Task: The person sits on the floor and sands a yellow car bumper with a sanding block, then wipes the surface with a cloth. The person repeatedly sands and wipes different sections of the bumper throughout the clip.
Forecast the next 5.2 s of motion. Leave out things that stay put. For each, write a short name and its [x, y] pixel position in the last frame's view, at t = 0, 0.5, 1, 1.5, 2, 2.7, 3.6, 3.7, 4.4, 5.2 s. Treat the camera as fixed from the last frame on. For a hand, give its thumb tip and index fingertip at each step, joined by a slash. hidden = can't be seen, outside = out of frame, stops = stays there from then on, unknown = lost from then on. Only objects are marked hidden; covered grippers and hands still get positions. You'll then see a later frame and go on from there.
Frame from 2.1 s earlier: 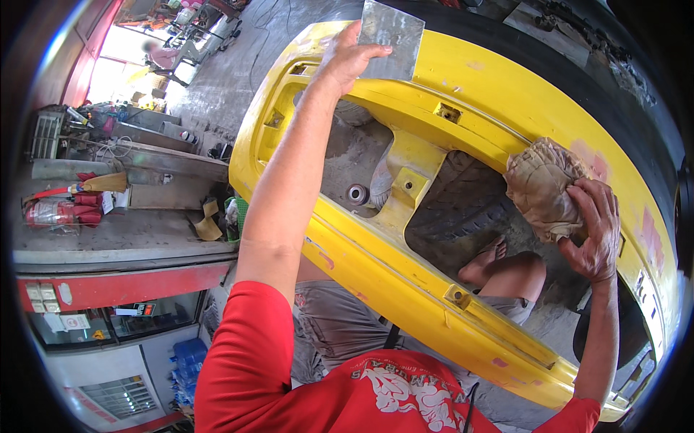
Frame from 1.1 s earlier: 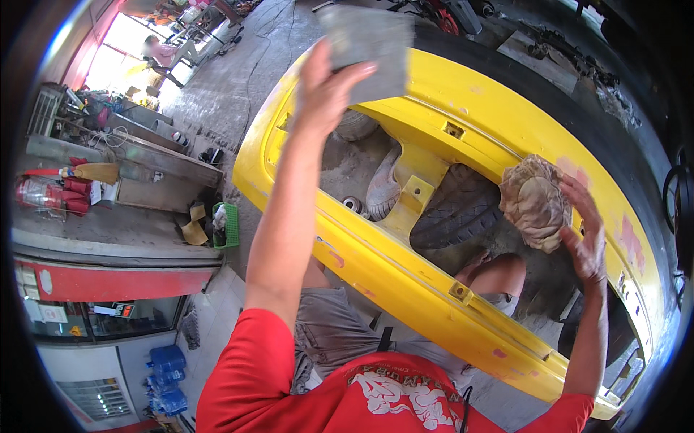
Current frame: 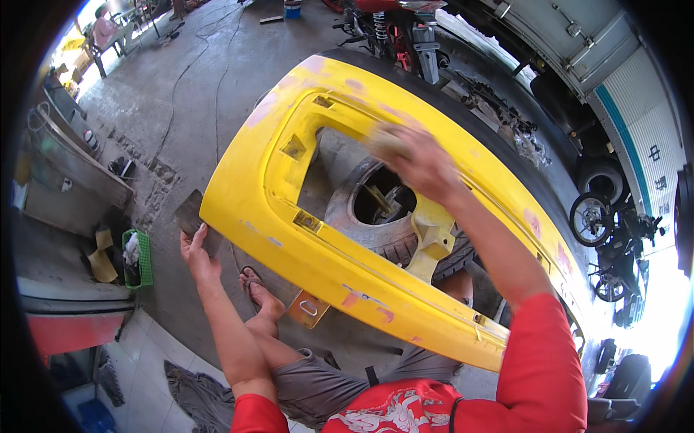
flat grey metal scraper plate: [195, 220] [200, 211] [221, 228] [207, 219] [205, 213] [202, 213] [205, 209] stops
crumpled beige cloth: [390, 144] [397, 153] [468, 191] [511, 210] [497, 224] stops
left hand: [202, 227]/[193, 218] [210, 219]/[204, 210] [223, 216]/[216, 208] [217, 220]/[210, 210] [216, 216]/[209, 207] [215, 218]/[207, 209] [218, 215]/[212, 207] stops
right hand: [394, 166]/[396, 139] [420, 168]/[424, 148] [461, 187]/[468, 178] [494, 193]/[499, 183] [441, 147]/[445, 148] [458, 157]/[462, 159] [485, 180]/[488, 182] [480, 175]/[483, 177] [462, 162]/[466, 164] [453, 154]/[457, 156]

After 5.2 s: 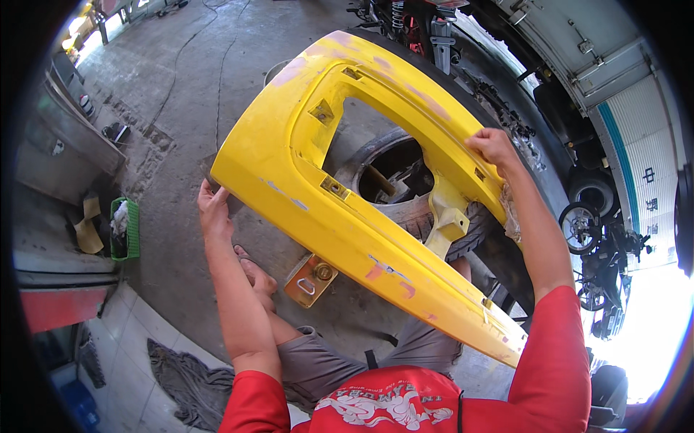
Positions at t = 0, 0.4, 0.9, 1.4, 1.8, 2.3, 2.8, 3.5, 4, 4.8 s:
crumpled beige cloth: [511, 211] [511, 211] [511, 211] [509, 212] [416, 94] [511, 193] [463, 135] [463, 138] [497, 173] [505, 183]
left hand: [227, 179]/[221, 171] [227, 181]/[219, 173] [228, 179]/[220, 173] [228, 185]/[219, 177] [242, 185]/[240, 164] [242, 190]/[238, 168] [232, 181]/[223, 175] stops
right hand: [467, 143]/[471, 146] [479, 153]/[482, 156] [466, 141]/[471, 143] [501, 187]/[512, 171] [389, 111]/[393, 95] [496, 189]/[501, 187] [447, 126]/[456, 123] [455, 129]/[460, 131] [487, 161]/[490, 163] [494, 170]/[497, 170]

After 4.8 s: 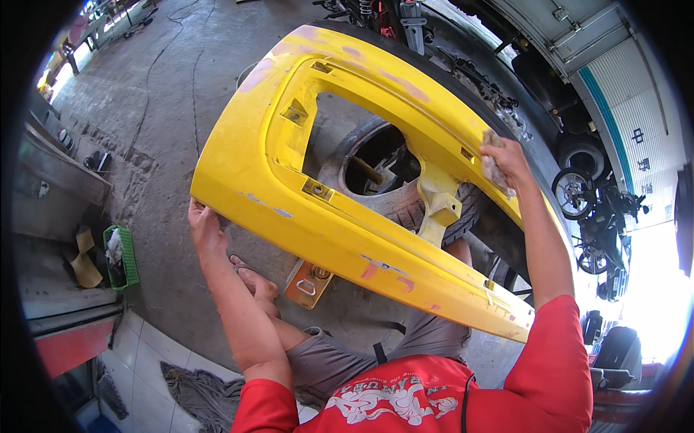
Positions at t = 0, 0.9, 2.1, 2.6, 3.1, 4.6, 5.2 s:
crumpled beige cloth: [493, 161] [454, 128] [519, 195] [509, 181] [498, 169] [507, 178] [508, 182]
right hand: [481, 147]/[484, 147] [445, 119]/[449, 119] [510, 181]/[512, 182] [502, 172]/[505, 173] [489, 160]/[493, 160] [498, 168]/[501, 170] [502, 172]/[505, 174]

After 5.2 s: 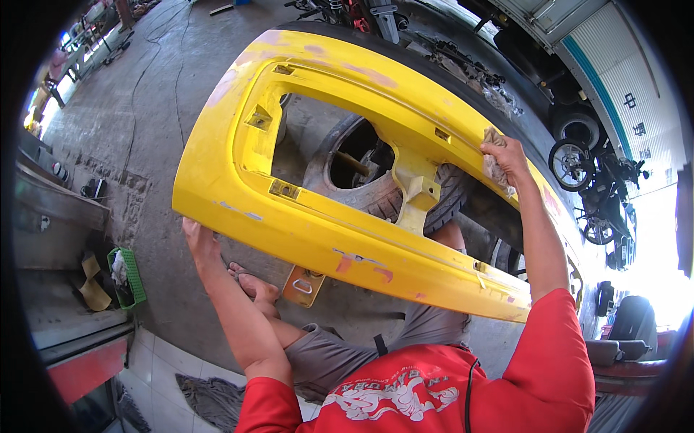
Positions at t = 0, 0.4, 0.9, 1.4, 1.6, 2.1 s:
crumpled beige cloth: [493, 158] [503, 167] [506, 167] [508, 169] [469, 144] [471, 151]
left hand: [206, 203]/[201, 193] [204, 201]/[198, 196] [207, 200]/[201, 196] [208, 202]/[202, 193] [207, 205]/[202, 193] [128, 233]/[115, 229]
right hand: [486, 149]/[490, 150] [493, 153]/[496, 153] [496, 155]/[500, 157] [498, 157]/[501, 159] [452, 125]/[463, 129] [468, 153]/[461, 139]

